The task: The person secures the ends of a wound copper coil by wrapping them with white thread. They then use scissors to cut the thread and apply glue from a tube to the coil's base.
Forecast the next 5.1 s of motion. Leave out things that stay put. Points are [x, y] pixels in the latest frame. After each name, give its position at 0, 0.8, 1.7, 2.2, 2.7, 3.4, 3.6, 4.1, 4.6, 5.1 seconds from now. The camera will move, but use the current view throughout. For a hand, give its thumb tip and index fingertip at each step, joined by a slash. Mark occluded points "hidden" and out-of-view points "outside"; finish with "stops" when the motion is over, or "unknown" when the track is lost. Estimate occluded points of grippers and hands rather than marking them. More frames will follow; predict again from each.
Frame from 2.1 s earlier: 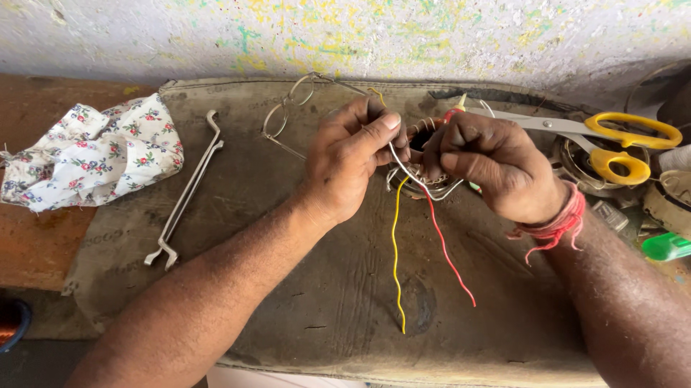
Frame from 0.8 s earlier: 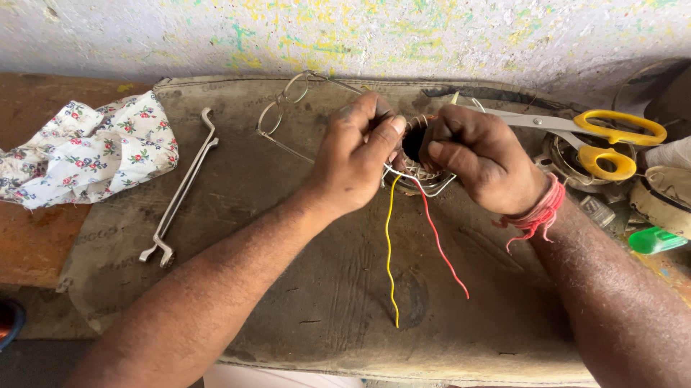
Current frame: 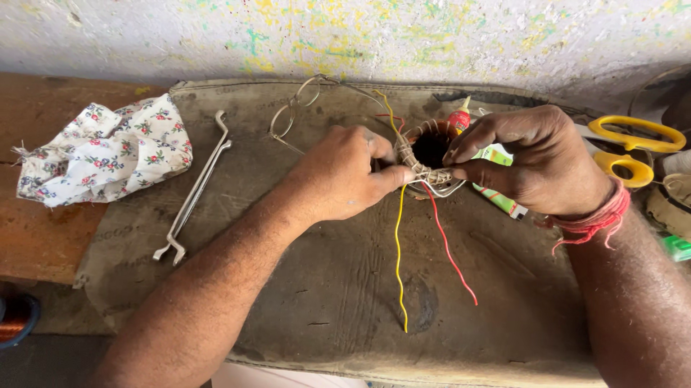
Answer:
long white thread: [423, 183] [431, 180] [439, 188] [434, 181] [430, 191] [428, 188] [426, 187] [430, 190] [427, 186] [424, 184]
left hand: [407, 171]/[382, 176] [420, 167]/[418, 171] [431, 178]/[432, 178] [427, 165]/[425, 172] [423, 170]/[414, 173] [422, 170]/[418, 175] [424, 171]/[421, 174] [424, 173]/[420, 176] [413, 173]/[389, 176] [407, 173]/[378, 179]
right hand: [460, 177]/[459, 163] [453, 184]/[450, 167] [448, 173]/[449, 163] [438, 169]/[436, 139] [436, 174]/[427, 158] [440, 182]/[437, 170] [446, 183]/[451, 172] [444, 185]/[443, 171] [462, 186]/[462, 172] [431, 170]/[434, 167]

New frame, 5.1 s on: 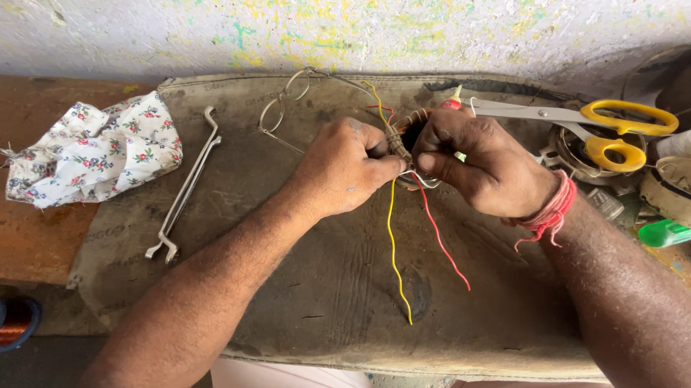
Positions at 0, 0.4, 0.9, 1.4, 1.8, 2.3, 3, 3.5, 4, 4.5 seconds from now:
wound copper stator coil with red and yellow leads: [412, 144] [413, 144] [424, 145] [426, 152] [428, 152] [421, 153] [431, 146] [433, 145] [427, 150] [430, 151]
yellow-handled scissors: [584, 122] [584, 122] [584, 122] [556, 115] [592, 122] [630, 114] [546, 207] [539, 225] [541, 222] [543, 217]
long white thread: [416, 176] [413, 176] [414, 175] [413, 179] [415, 179] [401, 178] [414, 172] [417, 171] [391, 184] [416, 177]
left hand: [399, 165]/[370, 172] [389, 163]/[371, 167] [401, 161]/[383, 151] [403, 166]/[434, 124] [407, 168]/[438, 145] [397, 162]/[431, 123] [400, 156]/[421, 143] [414, 158]/[410, 155] [406, 152]/[404, 122] [416, 163]/[434, 143]
right hand: [422, 161]/[425, 157] [422, 161]/[412, 149] [534, 100]/[547, 80] [553, 120]/[541, 106] [620, 132]/[615, 112] [642, 152]/[645, 111] [544, 262]/[565, 191] [540, 269]/[554, 203] [540, 270]/[550, 206] [548, 272]/[554, 210]

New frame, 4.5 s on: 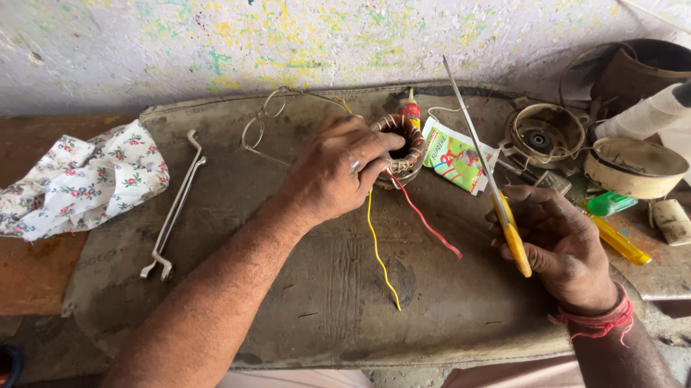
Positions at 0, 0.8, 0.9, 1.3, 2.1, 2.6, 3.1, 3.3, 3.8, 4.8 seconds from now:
yellow-handled scissors: [496, 194] [494, 195] [493, 194] [503, 201] [478, 193] [473, 195] [471, 194] [471, 195] [471, 197] [577, 174]
long white thread: [389, 175] [386, 172] [384, 170] [376, 169] [382, 171] [380, 173] [380, 169] [380, 170] [353, 167] [507, 129]
left hand: [387, 162]/[400, 142] [379, 161]/[380, 154] [378, 161]/[381, 155] [372, 158]/[370, 145] [383, 154]/[372, 150] [380, 149]/[371, 150] [379, 148]/[374, 148] [380, 149]/[375, 148] [341, 117]/[339, 122] [494, 73]/[532, 33]
right hand: [511, 246]/[510, 193] [509, 246]/[508, 192] [509, 247]/[508, 193] [521, 263]/[528, 201] [503, 253]/[501, 192] [492, 255]/[490, 193] [492, 249]/[484, 195] [493, 249]/[484, 196] [499, 246]/[485, 193] [545, 227]/[577, 171]

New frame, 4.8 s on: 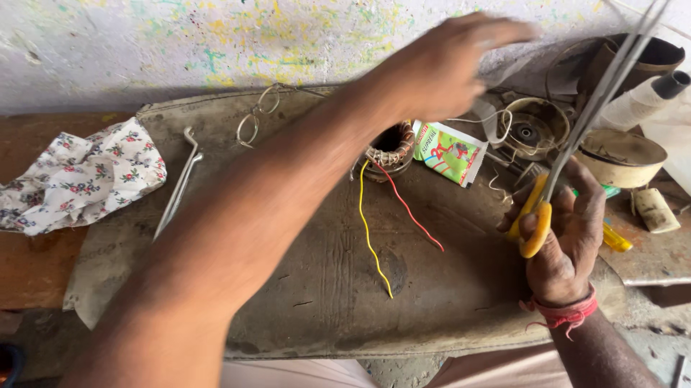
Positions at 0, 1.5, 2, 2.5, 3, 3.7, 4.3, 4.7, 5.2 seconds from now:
yellow-handled scissors: [561, 167] [492, 173] [476, 243] [426, 245] [419, 228] [425, 231] [509, 200] [494, 196] [475, 183]
long white thread: [494, 123] [467, 121] stops
short white thread offcut: hidden hidden [360, 163] [363, 168] [359, 166] [358, 167] [293, 119] [262, 140] [262, 140]
left hand: [482, 68]/[518, 28] [368, 172]/[356, 176] [353, 167]/[343, 171] [355, 172]/[342, 176] [351, 172]/[341, 179] [350, 171]/[340, 175] [291, 131]/[288, 129] [332, 151]/[324, 156] [375, 139]/[344, 165]
right hand: [530, 218]/[562, 165] [482, 237]/[502, 179] [518, 298]/[475, 239] [461, 260]/[428, 236] [463, 255]/[426, 221] [464, 256]/[428, 222] [520, 238]/[506, 210] [489, 230]/[506, 212] [460, 208]/[474, 197]

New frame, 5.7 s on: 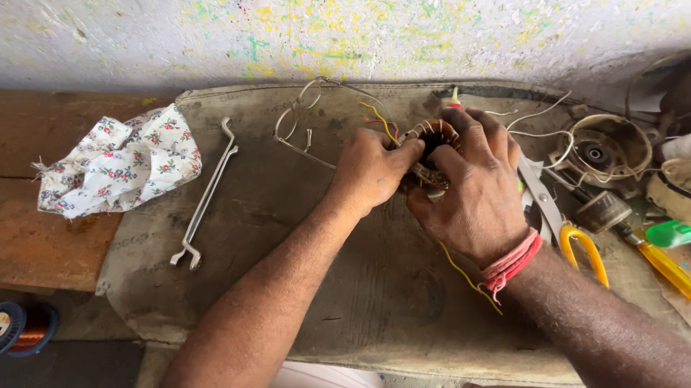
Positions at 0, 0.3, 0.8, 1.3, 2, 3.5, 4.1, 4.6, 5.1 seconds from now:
beige motor end cap: [673, 190] [673, 190] [673, 190] [673, 190] [673, 190] [673, 190] [673, 190] outside outside
left hand: [421, 142]/[398, 165] [417, 146]/[399, 164] [418, 154]/[398, 162] [414, 162]/[399, 173] [424, 202]/[422, 163] [418, 179]/[432, 149] [409, 141]/[397, 122] [396, 122]/[387, 119] [404, 185]/[392, 161]
right hand: [418, 189]/[428, 154] [428, 183]/[424, 162] [426, 182]/[422, 175] [424, 195]/[425, 167] [440, 186]/[427, 162] [447, 182]/[444, 134] [616, 133]/[616, 111] [652, 144]/[675, 136] outside

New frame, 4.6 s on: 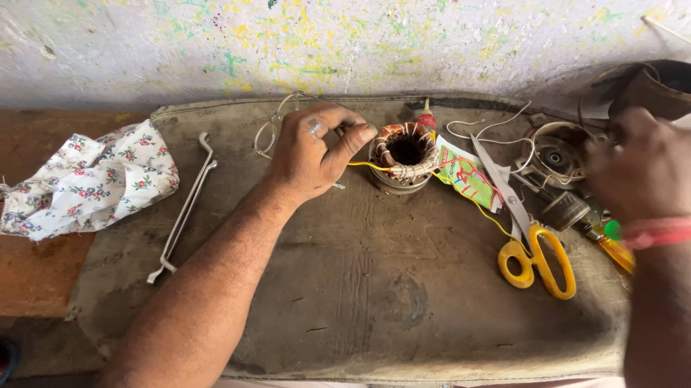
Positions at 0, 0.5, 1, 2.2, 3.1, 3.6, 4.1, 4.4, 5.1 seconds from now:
beige motor end cap: [633, 184] [657, 184] [498, 211] [421, 210] [438, 233] [432, 252] [373, 246] [357, 231] [350, 228]
left hand: [371, 130]/[362, 127] [380, 190]/[369, 167] [382, 185]/[370, 159] [420, 187]/[421, 159] [429, 238]/[452, 174] [384, 159]/[392, 130] [346, 114]/[353, 110] [341, 109]/[347, 108] [363, 120]/[363, 121]
right hand: [600, 149]/[618, 142] [635, 194]/[650, 182] [516, 251]/[516, 243] [484, 261]/[488, 251] [521, 214]/[431, 207] [421, 297]/[430, 217] [369, 298]/[365, 215] [364, 283]/[365, 210] [450, 154]/[451, 136]

